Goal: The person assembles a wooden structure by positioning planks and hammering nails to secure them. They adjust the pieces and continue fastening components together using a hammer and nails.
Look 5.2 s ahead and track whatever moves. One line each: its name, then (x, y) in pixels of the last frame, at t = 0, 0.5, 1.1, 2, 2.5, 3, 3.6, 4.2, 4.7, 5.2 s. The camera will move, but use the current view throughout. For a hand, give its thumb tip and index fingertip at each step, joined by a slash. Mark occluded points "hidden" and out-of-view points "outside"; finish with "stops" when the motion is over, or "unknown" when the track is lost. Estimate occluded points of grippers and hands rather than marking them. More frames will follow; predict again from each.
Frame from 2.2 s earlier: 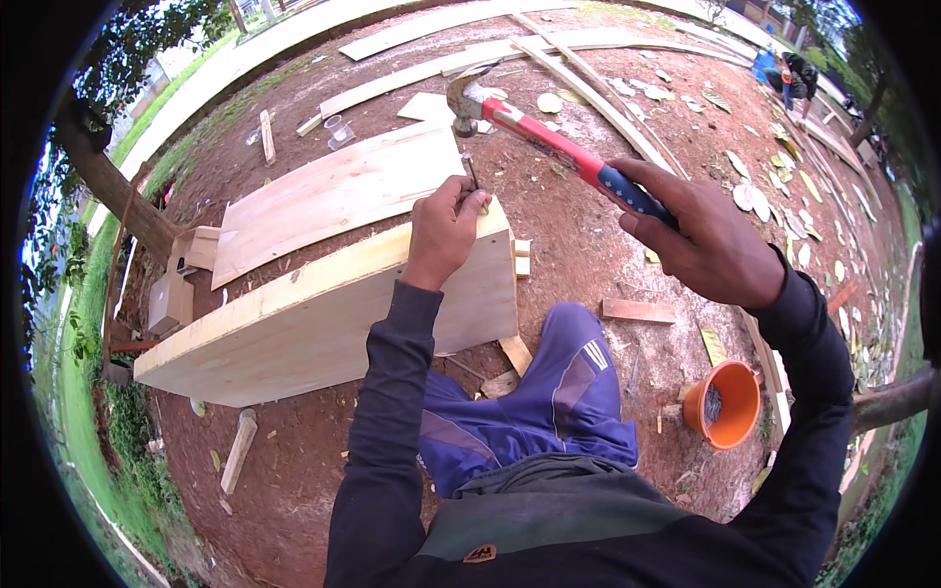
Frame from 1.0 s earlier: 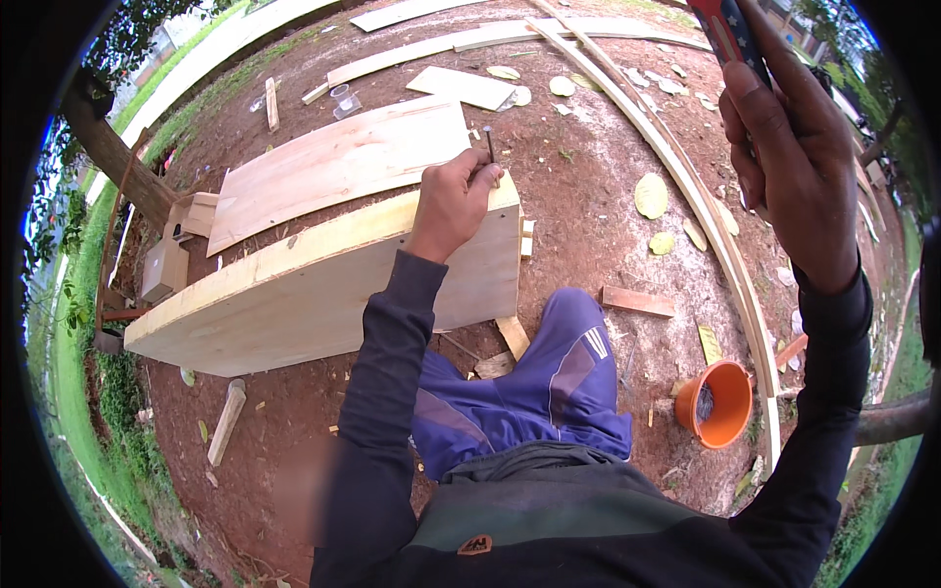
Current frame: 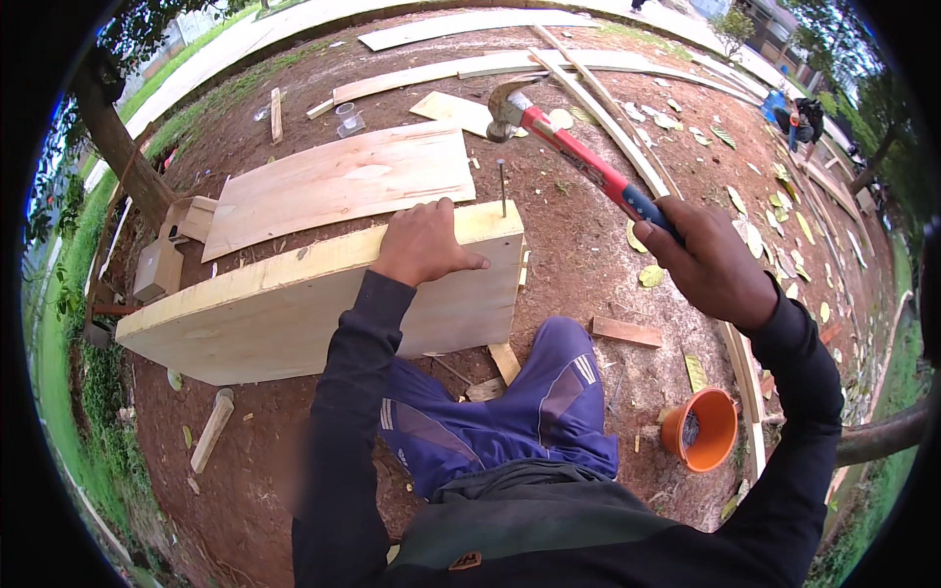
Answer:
claw hammer with red and blue handle: (579, 153) (733, 32) (678, 69) (727, 123) (711, 153) (601, 252) (572, 294) (539, 293) (538, 288) (548, 285)
plywood panel with timber frame: (316, 301) (319, 302) (322, 305) (335, 298) (330, 303) (357, 302) (399, 286) (400, 280) (401, 279) (390, 280)
left hand: (483, 267)/(440, 222) (485, 262)/(444, 216) (485, 260)/(444, 218) (491, 253)/(454, 210) (484, 253)/(445, 210) (487, 246)/(458, 196) (460, 193)/(449, 202) (463, 195)/(452, 207) (462, 189)/(452, 196) (473, 185)/(445, 199)
right hand: (641, 233)/(657, 239) (699, 40)/(691, 76) (671, 142)/(681, 162) (740, 90)/(736, 114) (700, 122)/(707, 147) (614, 294)/(602, 316) (562, 337)/(551, 353) (539, 341)/(533, 362) (544, 334)/(539, 354) (552, 326)/(547, 348)

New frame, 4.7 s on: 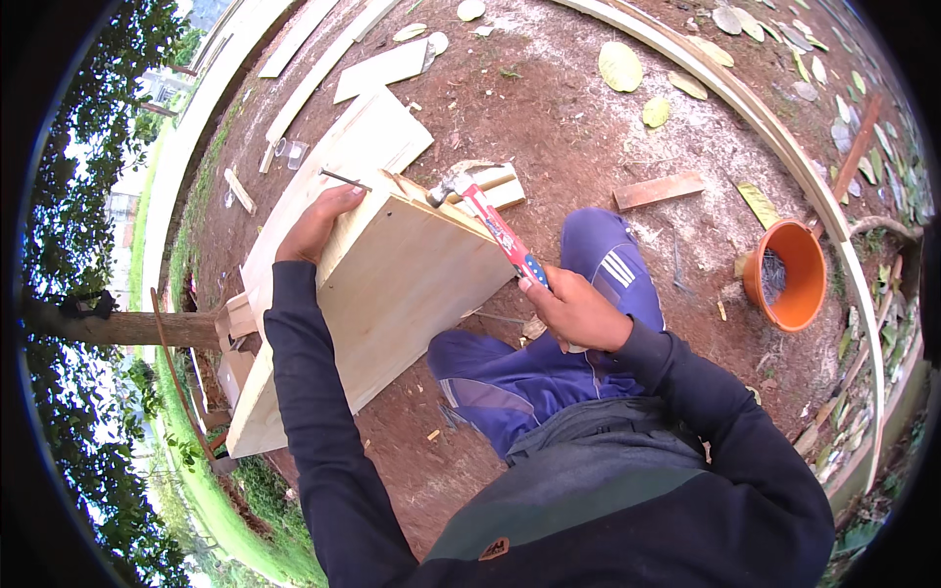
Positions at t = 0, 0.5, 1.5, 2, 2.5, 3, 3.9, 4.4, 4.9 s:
claw hammer with red and blue handle: (497, 229) (506, 220) (537, 198) (504, 214) (509, 215) (505, 206) (461, 101) (367, 117) (376, 161)
plywood panel with timber frame: (368, 301) (366, 302) (349, 301) (347, 298) (351, 302) (335, 311) (335, 322) (325, 334) (327, 341)
left hand: (359, 186)/(367, 190) (369, 173)/(367, 193) (362, 186)/(368, 205) (356, 190)/(363, 205) (353, 191)/(358, 201) (359, 193)/(360, 205) (354, 193)/(354, 215) (353, 189)/(362, 208) (348, 192)/(360, 209)
right hand: (527, 280)/(539, 297) (533, 265)/(545, 286) (563, 249)/(571, 276) (542, 257)/(551, 282) (538, 262)/(548, 287) (533, 263)/(539, 288) (533, 181)/(549, 171) (446, 109)/(511, 86) (449, 159)/(507, 132)

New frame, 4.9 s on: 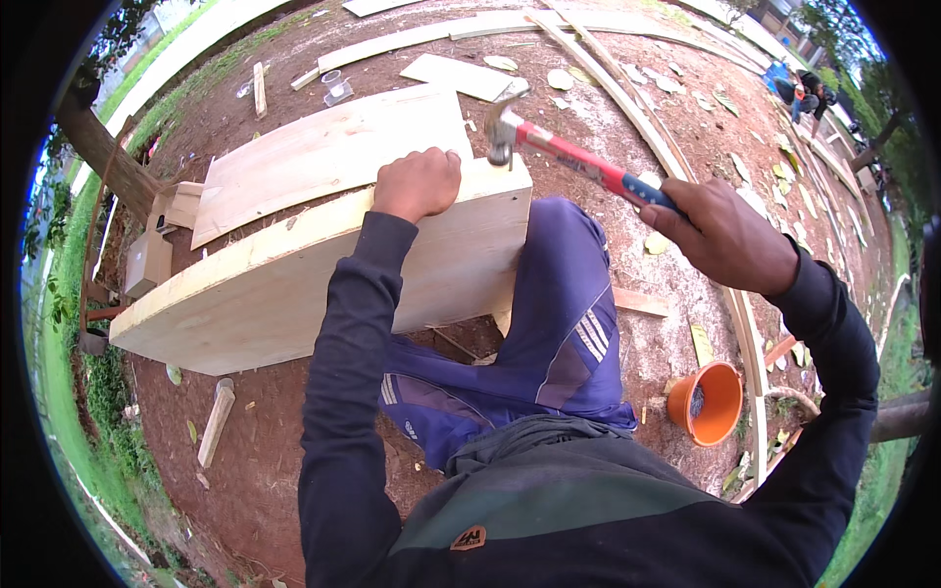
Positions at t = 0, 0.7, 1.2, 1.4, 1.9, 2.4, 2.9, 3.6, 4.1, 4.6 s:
claw hammer with red and blue handle: (582, 160) (782, 10) (827, 15) (659, 77) (611, 237) (576, 261) (617, 250) (644, 253) (603, 161) (782, 58)
plywood panel with timber frame: (321, 276) (316, 282) (324, 276) (320, 280) (364, 266) (388, 266) (388, 269) (389, 266) (367, 264) (322, 277)
left hand: (448, 155)/(432, 177) (452, 156)/(435, 178) (456, 154)/(443, 173) (452, 154)/(434, 174) (438, 162)/(414, 183) (426, 168)/(413, 172) (427, 170)/(416, 172) (418, 173)/(409, 171) (429, 169)/(417, 171) (438, 167)/(424, 179)
right hand: (658, 203)/(677, 210) (792, 23)/(774, 50) (830, 22)/(810, 43) (696, 174)/(708, 179) (612, 278)/(599, 305) (588, 306)/(579, 329) (599, 284)/(581, 303) (621, 285)/(602, 301) (618, 249)/(626, 257) (794, 42)/(765, 67)

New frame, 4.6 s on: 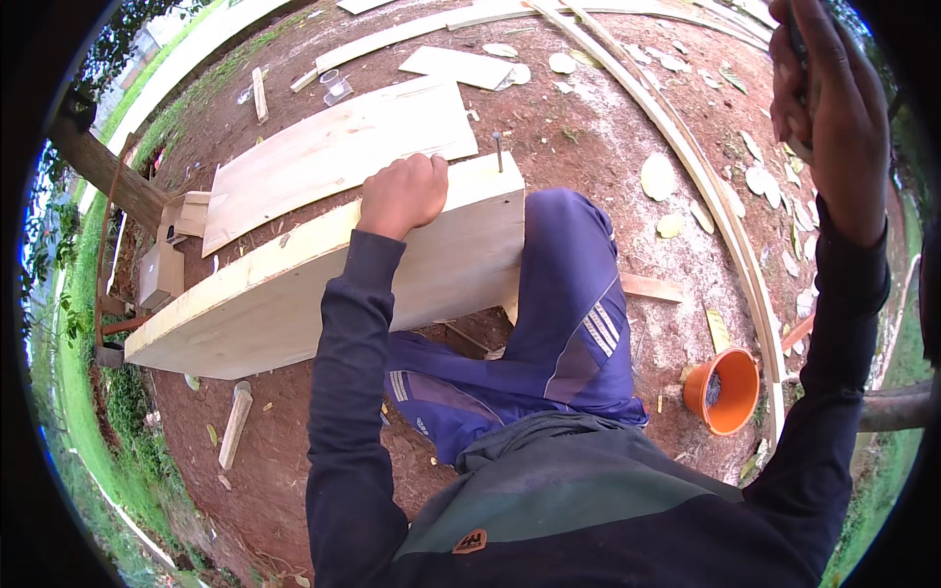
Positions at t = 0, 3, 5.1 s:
claw hammer with red and blue handle: (788, 29) (568, 178) hidden
left hand: (433, 163)/(421, 176) (432, 147)/(414, 163) (439, 141)/(429, 152)
right hand: (799, 11)/(769, 41) (643, 234)/(663, 238) unknown

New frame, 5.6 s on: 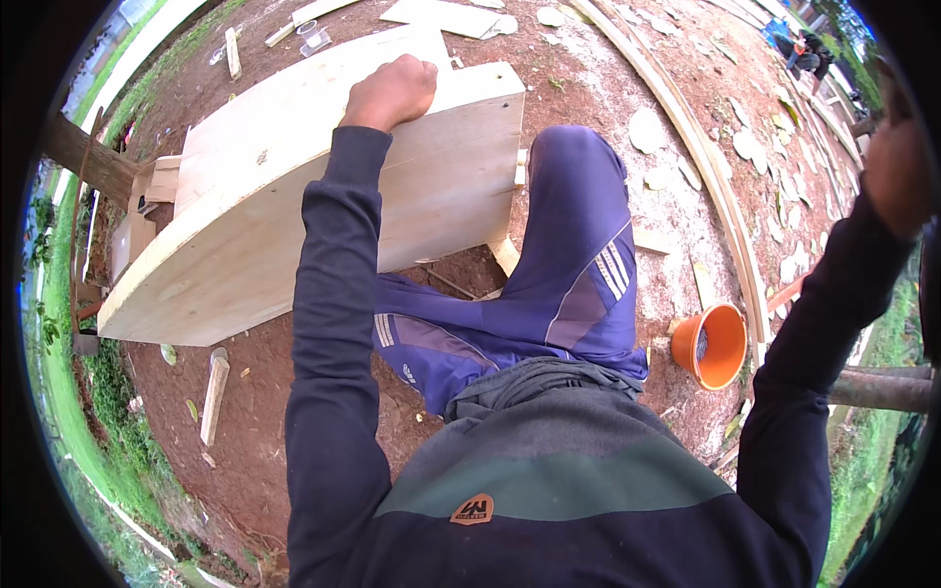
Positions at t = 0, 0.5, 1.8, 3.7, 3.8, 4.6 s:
claw hammer with red and blue handle: hidden (760, 54) (626, 243) (616, 227) stops
plywood panel with timber frame: (297, 220) (300, 221) (429, 163) (442, 172) (430, 205) (409, 285)
long steel nail: (498, 78) (498, 78) (498, 78) (487, 124) (481, 148) hidden
left hand: (424, 68)/(413, 81) (424, 71)/(408, 84) (422, 80)/(376, 125) (468, 190)/(403, 121) (478, 205)/(392, 144) (384, 245)/(305, 243)

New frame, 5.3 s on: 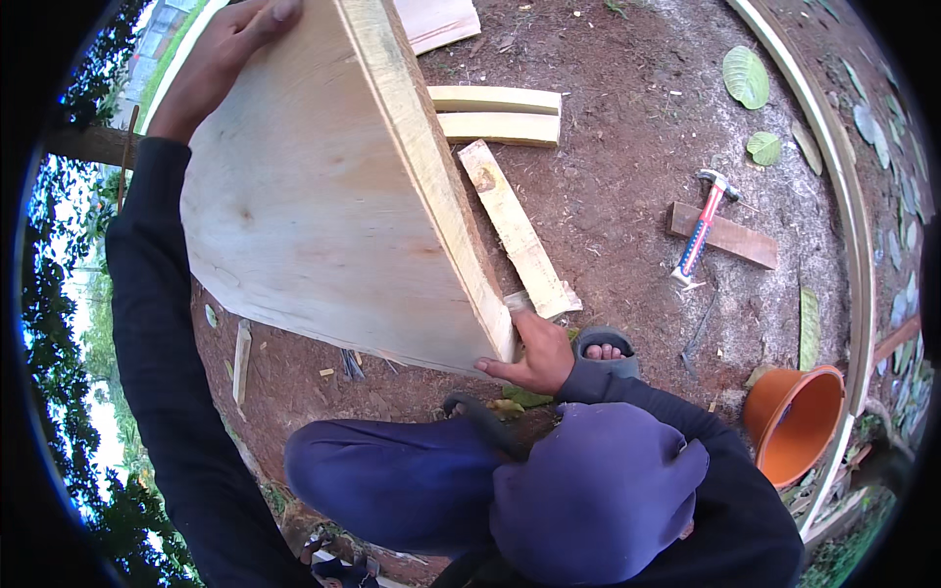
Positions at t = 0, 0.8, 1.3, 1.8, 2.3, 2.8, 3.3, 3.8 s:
plywood panel with timber frame: (331, 206) (398, 206) stops
small steel nail: hidden hidden hidden hidden (803, 404) (818, 391) hidden hidden
left hand: (295, 30)/(298, 51) (405, 54)/(397, 51) (397, 131)/(388, 120) (399, 158)/(393, 137) (414, 169)/(411, 145) (450, 226)/(453, 191) (457, 242)/(459, 210) (530, 286)/(534, 260)
right hand: (481, 364)/(511, 320) (632, 316)/(630, 337) (776, 408)/(774, 415) (778, 407)/(775, 410) (796, 409)/(793, 407) (807, 393)/(805, 398) (767, 392)/(767, 401) (836, 386)/(831, 386)

